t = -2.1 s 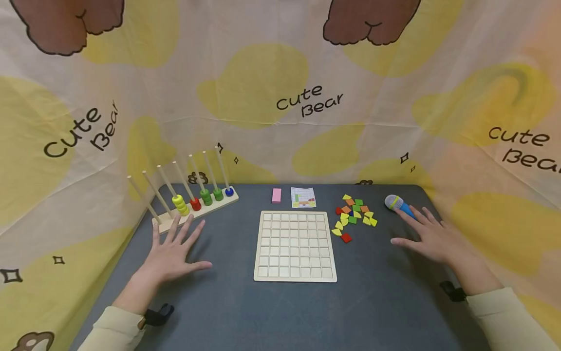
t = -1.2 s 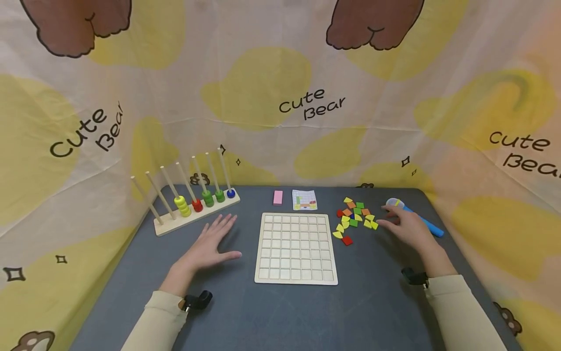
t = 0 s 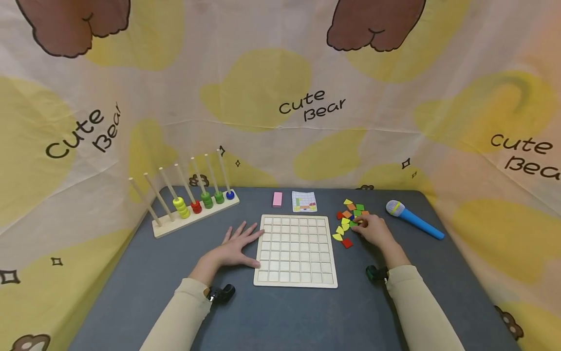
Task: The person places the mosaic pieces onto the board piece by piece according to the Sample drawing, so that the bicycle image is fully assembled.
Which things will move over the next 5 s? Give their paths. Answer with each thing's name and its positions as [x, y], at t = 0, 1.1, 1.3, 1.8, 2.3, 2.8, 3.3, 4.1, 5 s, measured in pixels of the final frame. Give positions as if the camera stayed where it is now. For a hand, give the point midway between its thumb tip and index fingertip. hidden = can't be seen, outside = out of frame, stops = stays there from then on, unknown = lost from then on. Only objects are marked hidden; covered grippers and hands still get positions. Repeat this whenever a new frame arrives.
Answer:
green square mosaic tile: [353, 224] [352, 217] [343, 216] [321, 217] [306, 220] [292, 224] [281, 230] [275, 236] [276, 237]
right hand: [350, 225] [349, 218] [341, 216] [321, 217] [304, 220] [290, 223] [278, 229] [272, 235] [291, 216]

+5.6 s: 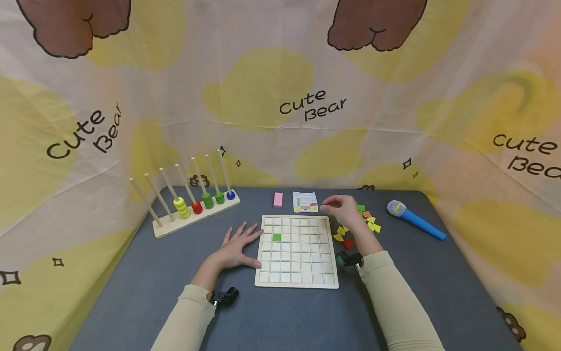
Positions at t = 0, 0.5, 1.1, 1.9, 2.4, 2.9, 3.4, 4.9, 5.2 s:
green square mosaic tile: [361, 208] hidden hidden [361, 207] [361, 207] [353, 200] [337, 206] [285, 233] [278, 240]
right hand: [319, 206] [338, 199] [352, 199] [357, 205] [358, 207] [351, 201] [336, 205] [282, 234] [275, 239]

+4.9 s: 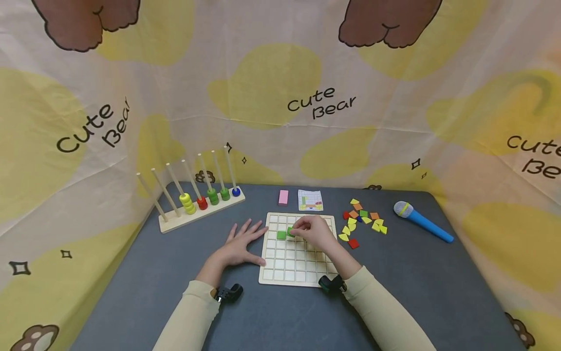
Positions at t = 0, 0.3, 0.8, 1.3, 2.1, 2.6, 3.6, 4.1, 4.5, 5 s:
green square mosaic tile: [290, 231] [283, 238] [280, 243] stops
right hand: [288, 232] [280, 237] [278, 241] [277, 243] [307, 220] [327, 210] [349, 198] [351, 202] [351, 202] [344, 198]

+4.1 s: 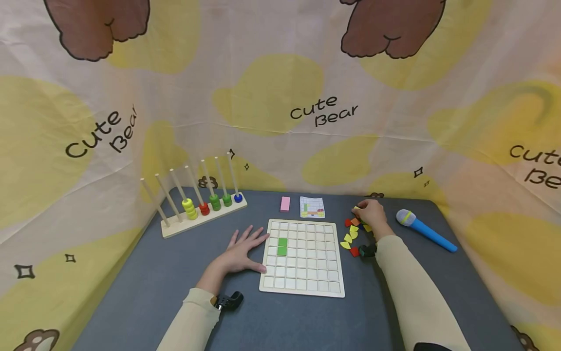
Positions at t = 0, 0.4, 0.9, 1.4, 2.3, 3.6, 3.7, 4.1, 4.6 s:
yellow mosaic tile: [355, 209] [355, 209] [350, 204] [339, 208] [318, 221] [294, 238] [294, 238] stops
right hand: [353, 209] [353, 209] [346, 205] [334, 208] [314, 222] [290, 237] [289, 238] stops

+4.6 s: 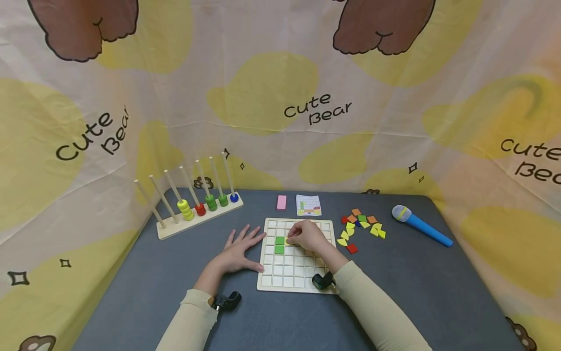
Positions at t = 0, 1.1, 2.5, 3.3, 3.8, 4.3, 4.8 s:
green square mosaic tile: [362, 218] [362, 218] [362, 218] [361, 218] [346, 213] [328, 218] [312, 228]
right hand: [285, 241] [319, 221] [357, 215] [357, 217] [344, 211] [327, 218] [311, 229]

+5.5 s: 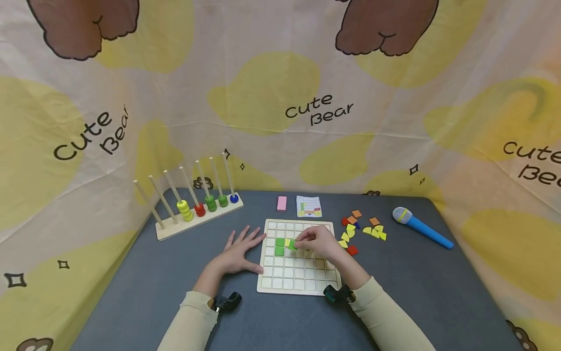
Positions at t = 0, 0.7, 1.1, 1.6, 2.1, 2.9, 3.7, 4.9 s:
green square mosaic tile: [293, 245] [281, 258] stops
right hand: [292, 245] [279, 256] [278, 259] [276, 260] [277, 257] [304, 235] [333, 222] [348, 222]

